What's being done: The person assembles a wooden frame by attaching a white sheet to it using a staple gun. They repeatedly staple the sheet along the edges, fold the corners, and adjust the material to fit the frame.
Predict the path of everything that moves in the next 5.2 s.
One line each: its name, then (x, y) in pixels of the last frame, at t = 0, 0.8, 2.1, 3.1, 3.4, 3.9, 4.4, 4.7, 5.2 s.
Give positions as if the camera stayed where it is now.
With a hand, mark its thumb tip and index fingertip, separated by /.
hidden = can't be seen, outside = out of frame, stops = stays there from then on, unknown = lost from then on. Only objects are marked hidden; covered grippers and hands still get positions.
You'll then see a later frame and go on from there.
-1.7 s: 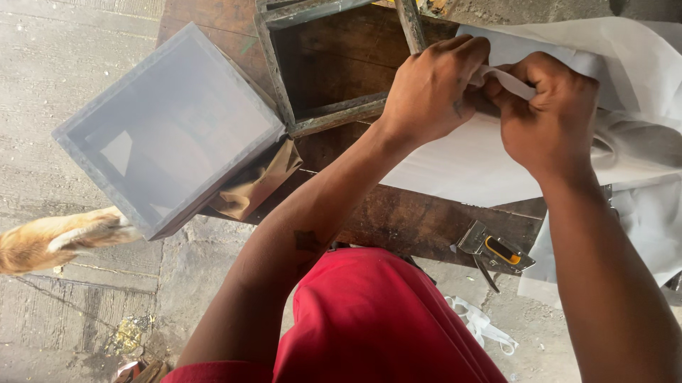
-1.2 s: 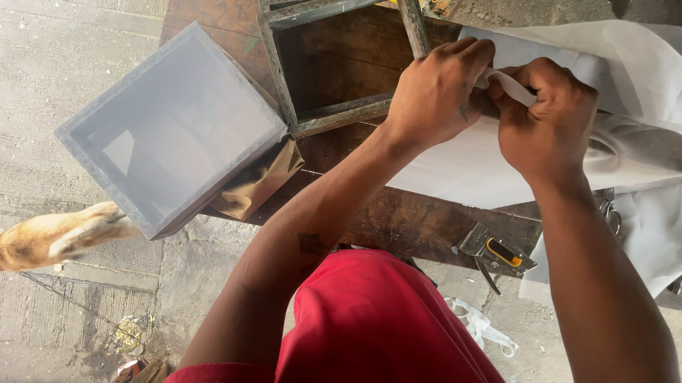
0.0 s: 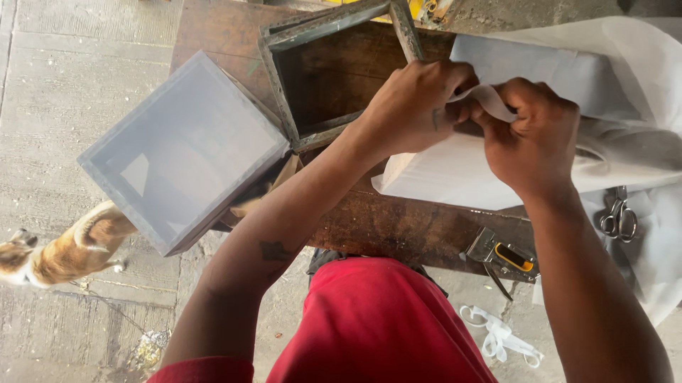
large wooden frame with white mesh sheet: (492, 154) (497, 157) (493, 161) (521, 166) (523, 160) (527, 182) (524, 186) (523, 186) (519, 183)
left hand: (472, 110)/(464, 90) (476, 123)/(461, 98) (459, 128)/(481, 105) (483, 144)/(488, 105) (479, 147)/(492, 98) (508, 174)/(518, 115) (486, 162)/(500, 146) (500, 168)/(502, 144) (493, 145)/(506, 142)
right hand: (477, 104)/(490, 112) (487, 97)/(491, 111) (512, 114)/(513, 118) (501, 133)/(498, 118) (519, 172)/(537, 114) (515, 156)/(530, 142) (510, 157)/(531, 158) (507, 158)/(528, 160) (507, 148)/(533, 161)

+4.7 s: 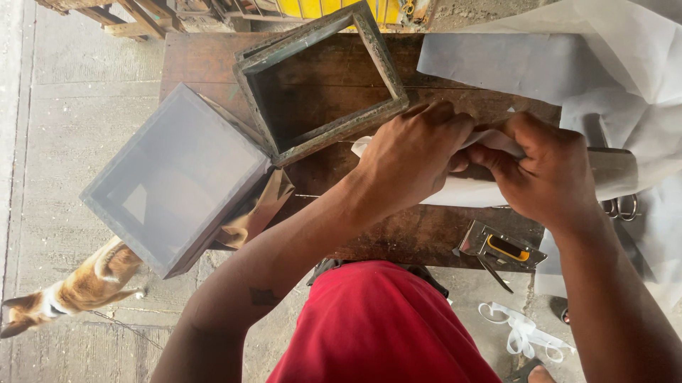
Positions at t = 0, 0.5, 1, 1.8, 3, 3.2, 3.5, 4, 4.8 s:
large wooden frame with white mesh sheet: (488, 176) (485, 174) (486, 176) (504, 173) (537, 195) (543, 193) (544, 190) (546, 196) (508, 171)
red and yellow staple gun: (500, 248) (500, 248) (500, 248) (500, 248) (524, 301) (513, 283) (520, 282) (559, 328) (471, 245)
left hand: (464, 160)/(461, 138) (454, 139)/(465, 135) (450, 142)/(461, 134) (480, 167)/(448, 148) (513, 186)/(497, 167) (520, 187)/(500, 169) (513, 179)/(510, 170) (521, 175)/(510, 168) (454, 160)/(489, 119)
right hand: (469, 150)/(490, 150) (469, 140)/(496, 150) (478, 129)/(496, 149) (575, 252)/(654, 248) (510, 332)/(525, 359) (491, 288)/(500, 280) (501, 289)/(512, 306) (535, 344)/(535, 328) (434, 240)/(470, 226)

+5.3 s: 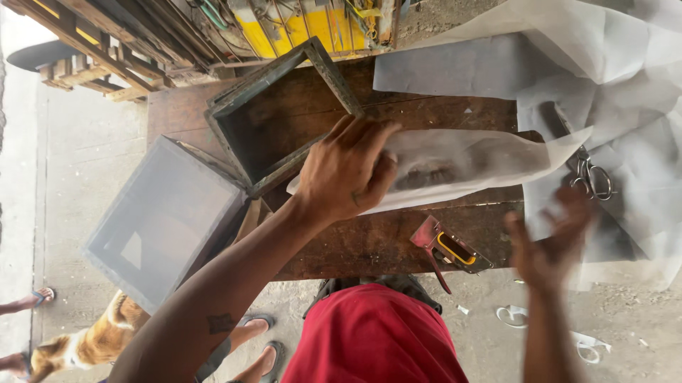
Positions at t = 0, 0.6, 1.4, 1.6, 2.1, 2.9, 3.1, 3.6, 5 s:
large wooden frame with white mesh sheet: (437, 170) (417, 172) (420, 172) (414, 173) (412, 174) (404, 171) (403, 173) (405, 167) (431, 154)
left hand: (394, 157)/(395, 124) (399, 157)/(389, 141) (398, 175)/(385, 150) (382, 166)/(380, 149) (384, 163)/(374, 141) (373, 152)/(372, 136) (376, 154)/(373, 136) (379, 137)/(371, 127) (413, 149)/(382, 139)
right hand: (499, 212)/(558, 187) (397, 179)/(400, 141) (409, 155)/(409, 145) (402, 172)/(402, 141) (391, 155)/(399, 144) (408, 140)/(402, 141) (412, 141)/(402, 141) (403, 129)/(406, 137) (426, 261)/(446, 218)

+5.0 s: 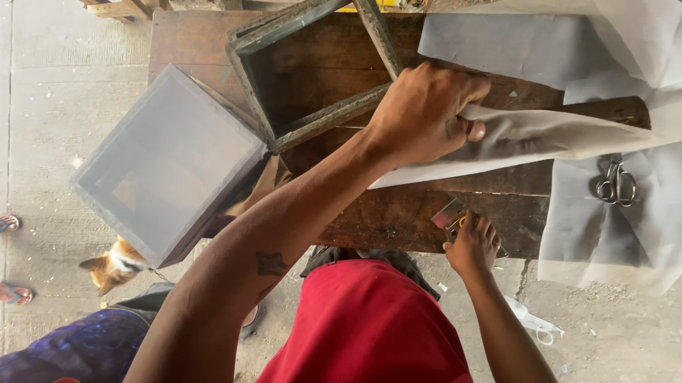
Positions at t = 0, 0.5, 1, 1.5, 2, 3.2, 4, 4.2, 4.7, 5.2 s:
large wooden frame with white mesh sheet: (506, 136) (523, 149) (525, 157) (517, 171) (515, 166) (509, 163) (502, 176) (501, 178) (506, 190) (508, 201)
red and yellow staple gun: (460, 226) (470, 228) (505, 278) (517, 235) (542, 279) (478, 264) (474, 271) (495, 285) (508, 230) (524, 237)
left hand: (484, 128)/(453, 111) (500, 145)/(479, 132) (511, 160)/(497, 145) (522, 173)/(498, 155) (511, 166)/(495, 154) (487, 195)/(462, 145) (499, 174)/(469, 174) (505, 177)/(480, 181) (529, 189)/(499, 187) (542, 194)/(518, 192)
right hand: (441, 242)/(470, 202) (439, 240)/(472, 216) (489, 295)/(508, 324) (513, 270)/(529, 300) (533, 318)/(537, 312) (454, 258)/(462, 265) (451, 286)/(458, 291) (463, 305)/(479, 307) (488, 288)/(511, 295) (513, 301)/(538, 346)

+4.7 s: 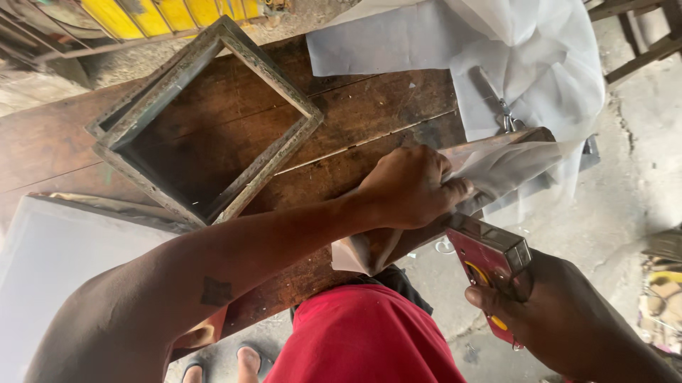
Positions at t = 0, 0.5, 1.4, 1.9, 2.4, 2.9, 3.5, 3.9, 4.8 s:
large wooden frame with white mesh sheet: (448, 194) (453, 202) (422, 162) (411, 157) (400, 71) (370, 74) (360, 80) (347, 92) (364, 203)
red and yellow staple gun: (492, 271) (496, 256) (455, 227) (456, 231) (500, 272) stops
left hand: (468, 189)/(439, 190) (480, 191)/(456, 190) (421, 178)/(384, 161) (398, 145)/(371, 120) (209, 48)/(229, 84) (211, 237)/(235, 207) (225, 231)/(256, 203) (236, 222)/(263, 192) (365, 292)/(292, 232)
right hand: (471, 290)/(488, 283) (492, 288)/(529, 320) (407, 233)/(421, 213) (415, 219)/(423, 204) (450, 224)/(426, 196) (507, 198)/(472, 153) (426, 231)/(460, 145) (395, 250)/(443, 161) (461, 233)/(462, 155)

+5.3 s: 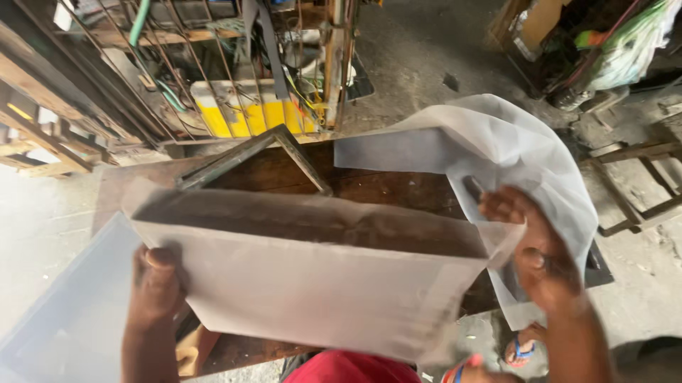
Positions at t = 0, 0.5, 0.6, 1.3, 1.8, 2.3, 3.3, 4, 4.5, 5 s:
large wooden frame with white mesh sheet: (320, 271) (336, 289) (343, 287) (379, 287) (350, 285) (348, 269) (323, 261) (333, 232) (331, 231) (344, 228)
left hand: (156, 266)/(192, 227) (192, 263)/(222, 239) (211, 262)/(240, 241) (280, 282)/(273, 257) (299, 322)/(300, 257) (318, 306)/(311, 250) (318, 231)/(320, 208) (293, 211)/(289, 190) (286, 206)/(286, 185) (291, 204)/(294, 179)
right hand: (521, 266)/(499, 198) (435, 260)/(437, 245) (431, 250)/(432, 248) (425, 227)/(423, 211) (403, 219)/(401, 198) (387, 219)/(387, 192) (328, 224)/(339, 208) (293, 214)/(303, 196) (287, 205)/(300, 194) (302, 192)/(314, 191)

